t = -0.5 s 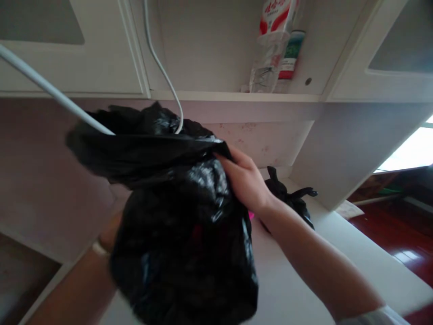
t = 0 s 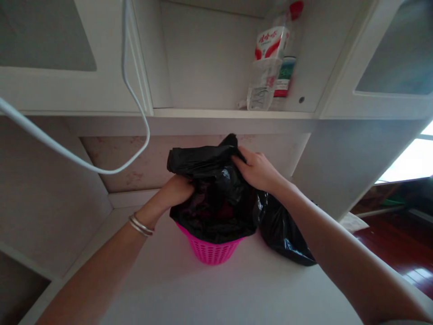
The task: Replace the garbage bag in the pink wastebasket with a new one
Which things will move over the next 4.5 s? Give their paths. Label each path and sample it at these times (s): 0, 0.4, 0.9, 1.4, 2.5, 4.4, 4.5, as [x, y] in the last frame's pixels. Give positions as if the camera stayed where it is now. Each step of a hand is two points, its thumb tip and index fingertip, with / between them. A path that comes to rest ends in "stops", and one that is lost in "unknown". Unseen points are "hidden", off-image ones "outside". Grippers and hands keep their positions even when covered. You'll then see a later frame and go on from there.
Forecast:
empty black garbage bag: [213, 194] [195, 215] [212, 210] [217, 233] [212, 222] hidden [216, 231]
right hand: [233, 156]/[230, 157] [220, 216]/[216, 212] [253, 178]/[248, 180] [276, 206]/[274, 200] [247, 186]/[243, 182] unknown

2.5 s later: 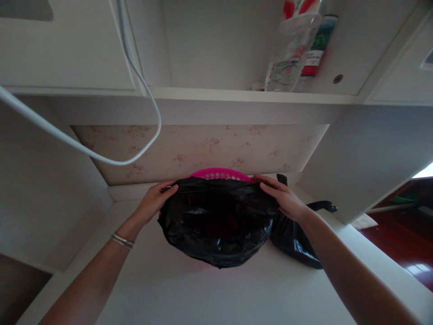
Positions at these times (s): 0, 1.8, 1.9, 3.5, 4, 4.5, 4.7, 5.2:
empty black garbage bag: [218, 222] hidden [221, 229] [224, 228] [224, 228] [223, 228] [222, 229] [225, 218]

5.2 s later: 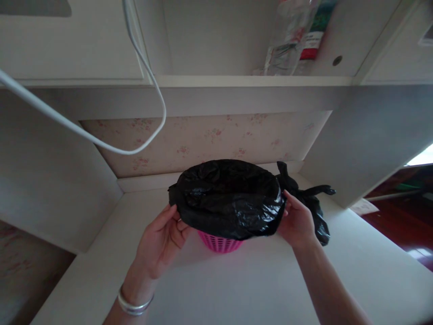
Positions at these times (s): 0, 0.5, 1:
empty black garbage bag: [228, 200] [231, 197] [237, 200]
left hand: [179, 210]/[180, 201] [178, 209]/[180, 200] [187, 223]/[185, 207]
right hand: [282, 195]/[288, 204] [291, 187]/[292, 176] [298, 200]/[301, 199]

